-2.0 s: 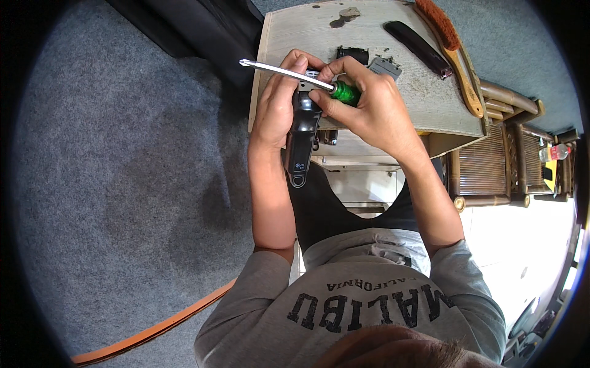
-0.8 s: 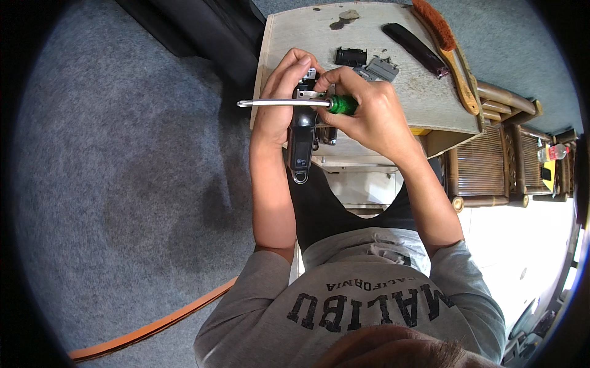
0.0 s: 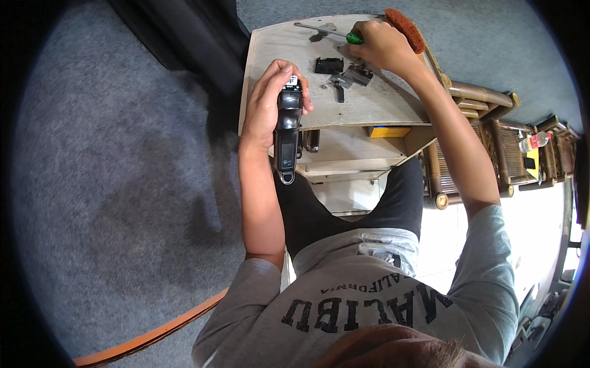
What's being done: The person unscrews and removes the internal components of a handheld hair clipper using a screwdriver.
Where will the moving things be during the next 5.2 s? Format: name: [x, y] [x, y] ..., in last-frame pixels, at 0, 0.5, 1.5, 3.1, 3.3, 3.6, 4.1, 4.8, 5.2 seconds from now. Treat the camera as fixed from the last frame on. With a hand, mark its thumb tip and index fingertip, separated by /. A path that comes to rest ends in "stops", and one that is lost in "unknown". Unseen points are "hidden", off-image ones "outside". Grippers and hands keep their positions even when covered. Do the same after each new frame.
black hair clipper: [289, 127] [286, 124] [288, 124] [288, 123] [288, 123] [287, 122] [280, 115] [284, 104] [277, 109]
green-handled screwdriver: [343, 35] [305, 62] [305, 78] [309, 55] [308, 56] [315, 42] [345, 96] [331, 108] [362, 72]
small white plastic blade guide: [291, 81] [288, 79] [288, 84] hidden hidden hidden [301, 64] stops
left hand: [288, 66]/[299, 79] [271, 64]/[298, 74] [274, 63]/[296, 70] [269, 64]/[300, 69] [269, 64]/[300, 69] [268, 63]/[299, 70] [247, 56]/[283, 56] [249, 71]/[294, 72] [256, 75]/[287, 61]
right hand: [347, 49]/[357, 40] [301, 69]/[298, 61] [307, 89]/[300, 75] [320, 65]/[321, 56] [318, 65]/[319, 56] [317, 55]/[319, 47] [321, 107]/[324, 104] [311, 124]/[323, 119] [381, 89]/[372, 73]

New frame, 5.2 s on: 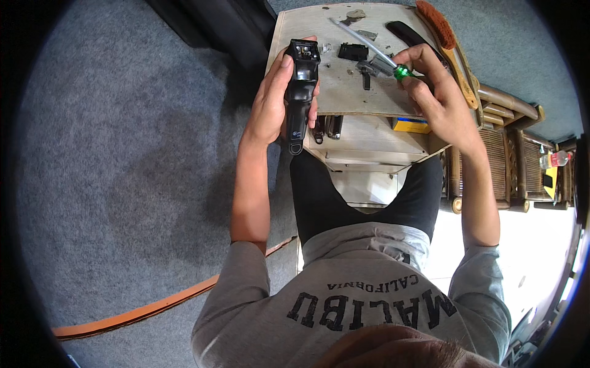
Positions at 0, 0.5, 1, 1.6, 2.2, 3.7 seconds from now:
black hair clipper: [300, 92] [301, 97] [307, 99] stops
green-handled screwdriver: [389, 62] [382, 80] stops
left hand: [280, 55]/[313, 44] [295, 63]/[316, 52] [305, 74]/[318, 53] [307, 74]/[318, 53] [309, 74]/[317, 52] [311, 77]/[317, 54]
right hand: [408, 80]/[400, 63] [398, 92]/[386, 80] [397, 98]/[383, 86] [399, 98]/[383, 82] [405, 99]/[384, 83] [408, 100]/[384, 85]

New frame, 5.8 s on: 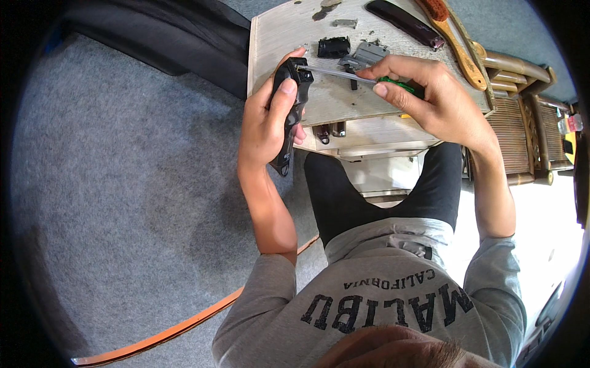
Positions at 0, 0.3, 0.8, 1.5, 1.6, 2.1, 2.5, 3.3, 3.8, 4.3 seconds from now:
green-handled screwdriver: [371, 82] [352, 78] [369, 97] [325, 89] [325, 89] [371, 86] [369, 86] [369, 85] [362, 96] [371, 91]
left hand: [284, 78]/[299, 57] [281, 78]/[301, 56] [282, 87]/[300, 57] [280, 95]/[297, 62] [279, 95]/[297, 62] [272, 72]/[297, 53] [277, 76]/[296, 52] [277, 78]/[295, 52] [284, 90]/[295, 58] [280, 88]/[295, 57]
right hand: [377, 93]/[367, 79] [382, 99]/[366, 79] [382, 106]/[375, 88] [372, 123]/[332, 89] [380, 119]/[333, 88] [375, 97]/[345, 70] [376, 101]/[351, 75] [375, 100]/[350, 74] [368, 110]/[343, 89] [393, 108]/[335, 78]

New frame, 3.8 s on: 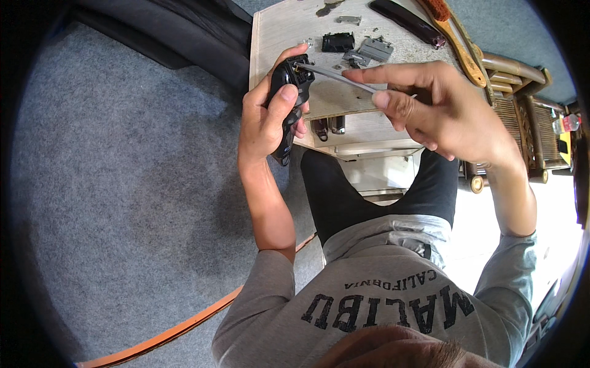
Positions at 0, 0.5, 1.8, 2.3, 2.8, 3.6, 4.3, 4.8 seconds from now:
left hand: [292, 82]/[301, 52] [288, 79]/[301, 51] [287, 76]/[300, 49] [266, 69]/[296, 51] [278, 73]/[301, 51] [287, 79]/[302, 50] stops
right hand: [377, 102]/[351, 83] [398, 103]/[345, 70] [386, 98]/[357, 42] [390, 96]/[371, 87] [386, 100]/[374, 79] [394, 94]/[358, 85] [392, 91]/[372, 44] [391, 99]/[369, 39]

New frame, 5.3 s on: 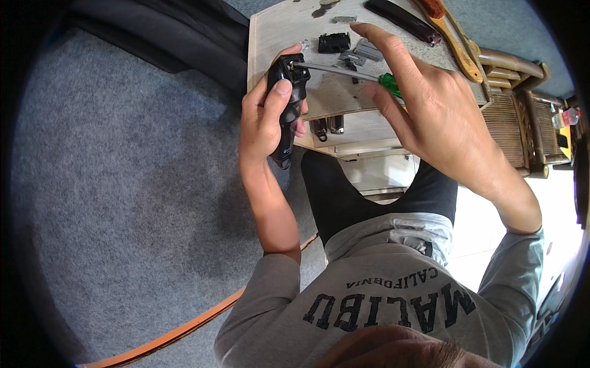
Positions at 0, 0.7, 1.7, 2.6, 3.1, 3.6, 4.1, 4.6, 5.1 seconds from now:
black hair clipper: [290, 108] [289, 106] [301, 81] [296, 83] [296, 83] [293, 83] [286, 87] [288, 96] [290, 100]
green-handled screwdriver: [372, 78] [367, 73] [379, 57] [377, 57] [377, 57] [376, 57] [373, 56] [369, 52] [325, 34]
left hand: [282, 76]/[296, 52] [281, 73]/[293, 49] [328, 76]/[294, 48] [326, 74]/[297, 48] [324, 72]/[300, 49] [319, 71]/[301, 47] [310, 64]/[310, 55] [281, 57]/[303, 47] [279, 63]/[307, 83]
right hand: [390, 92]/[354, 37] [376, 81]/[343, 33] [378, 67]/[378, 52] [377, 66]/[379, 55] [377, 66]/[379, 56] [376, 67]/[380, 57] [377, 65]/[377, 53] [377, 60]/[380, 52] [313, 54]/[311, 47]

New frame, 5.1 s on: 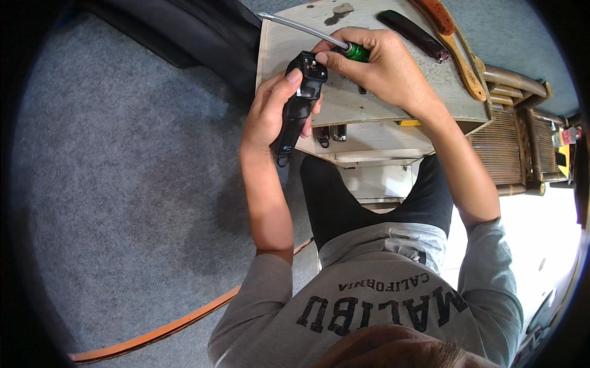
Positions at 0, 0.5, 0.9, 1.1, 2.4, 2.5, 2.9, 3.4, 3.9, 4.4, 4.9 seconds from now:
green-handled screwdriver: [337, 42] [328, 53] [333, 48] [378, 41] [380, 84] [380, 84] [382, 83] [384, 78] [385, 89] [374, 86] [373, 85]
left hand: [291, 67]/[316, 89] [299, 72]/[317, 90] [298, 71]/[317, 86] [292, 67]/[322, 64] [294, 86]/[308, 55] [294, 89]/[308, 56] [287, 81]/[305, 56] [287, 72]/[314, 57] [280, 72]/[311, 59] [276, 71]/[309, 59] [282, 73]/[312, 59]
right hand: [325, 61]/[323, 54] [331, 65]/[331, 51] [332, 62]/[334, 46] [384, 55]/[389, 26] [397, 102]/[382, 82] [397, 103]/[382, 84] [400, 100]/[385, 82] [405, 96]/[394, 73] [407, 114]/[402, 89] [393, 110]/[388, 86] [395, 108]/[390, 85]

